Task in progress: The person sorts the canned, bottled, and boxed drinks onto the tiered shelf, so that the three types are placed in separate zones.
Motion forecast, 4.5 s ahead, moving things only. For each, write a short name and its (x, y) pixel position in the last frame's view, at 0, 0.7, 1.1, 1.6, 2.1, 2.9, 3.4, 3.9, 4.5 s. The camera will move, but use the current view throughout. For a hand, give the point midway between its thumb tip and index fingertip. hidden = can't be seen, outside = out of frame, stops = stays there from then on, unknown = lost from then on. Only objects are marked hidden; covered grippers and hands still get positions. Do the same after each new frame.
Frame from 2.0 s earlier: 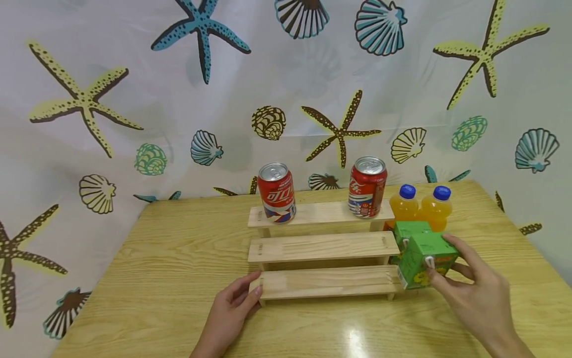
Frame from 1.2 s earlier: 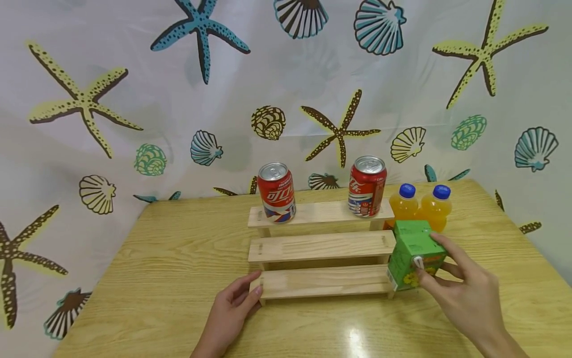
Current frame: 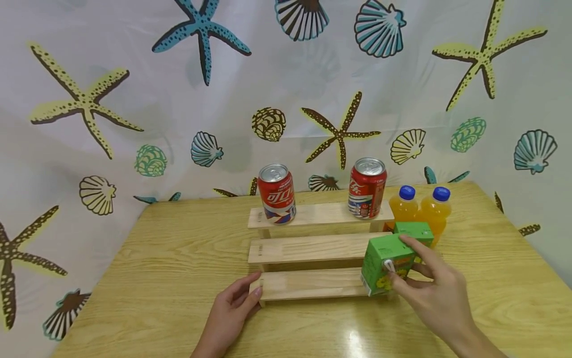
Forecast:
green drink carton with straw: (387, 264) (373, 264) (361, 260) (352, 259) (339, 257) (316, 246) (308, 243) (298, 239) (292, 234)
right hand: (371, 246) (356, 246) (345, 244) (335, 241) (323, 239) (300, 228) (294, 225) (285, 221) (280, 217)

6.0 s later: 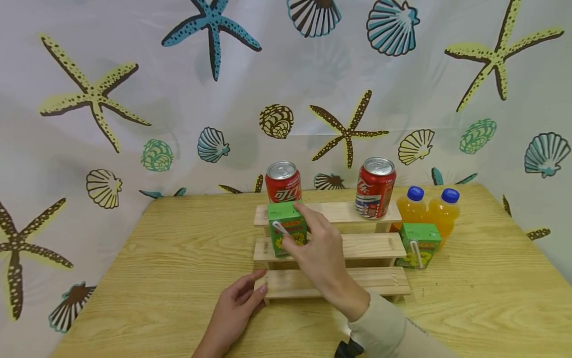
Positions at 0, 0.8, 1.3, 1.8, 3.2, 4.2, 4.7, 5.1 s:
right hand: (275, 214) (277, 216) (282, 219) (287, 223) (290, 234) (305, 239) (311, 242) (320, 242)

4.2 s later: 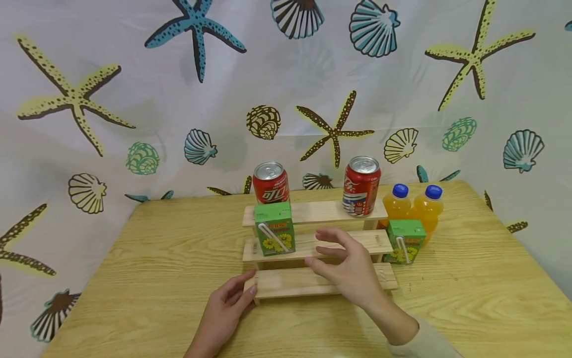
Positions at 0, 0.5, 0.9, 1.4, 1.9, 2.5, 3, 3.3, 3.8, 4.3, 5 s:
right hand: (293, 239) (300, 241) (308, 241) (316, 240) (321, 239) (328, 238) (340, 237) (349, 235) (358, 232) (372, 230) (381, 230)

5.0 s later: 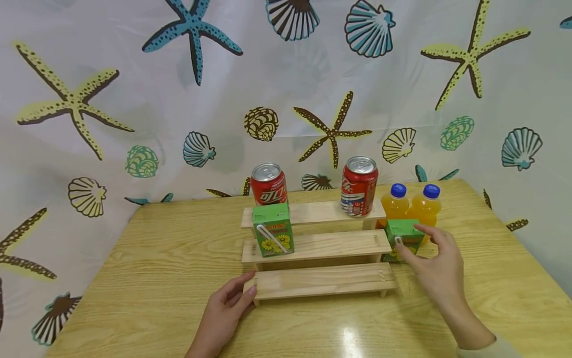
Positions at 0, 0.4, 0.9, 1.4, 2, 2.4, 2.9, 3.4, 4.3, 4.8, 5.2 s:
green drink carton with straw: (403, 241) (403, 241) (403, 241) (403, 241) (403, 241) (403, 240) (404, 239) (403, 239) (410, 233) (415, 229) (416, 227)
right hand: (379, 230) (380, 229) (381, 228) (379, 228) (381, 227) (381, 228) (381, 227) (381, 226) (387, 220) (393, 217) (395, 215)

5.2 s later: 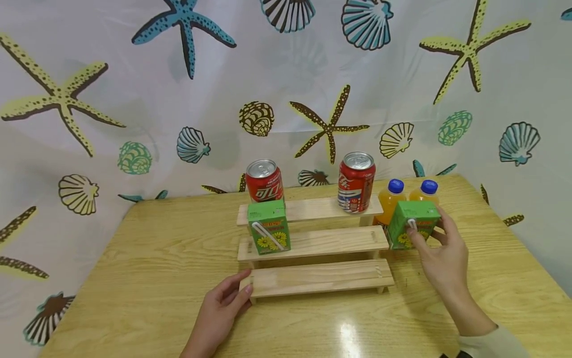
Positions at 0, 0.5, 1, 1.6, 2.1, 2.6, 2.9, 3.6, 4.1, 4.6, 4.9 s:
green drink carton with straw: (414, 225) (417, 221) (412, 220) (402, 219) (389, 220) (381, 220) (376, 221) (369, 221) stops
right hand: (392, 212) (395, 208) (390, 205) (380, 204) (368, 205) (361, 204) (356, 205) (350, 206) stops

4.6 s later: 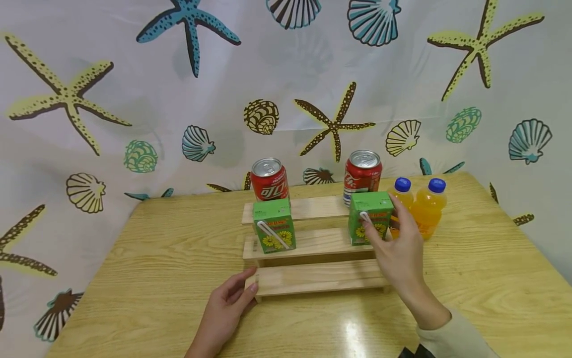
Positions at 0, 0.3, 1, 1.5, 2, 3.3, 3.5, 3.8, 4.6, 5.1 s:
right hand: (352, 204) (352, 206) (357, 206) (365, 205) (381, 197) (410, 186) (411, 186) (410, 188) (405, 193) (404, 197)

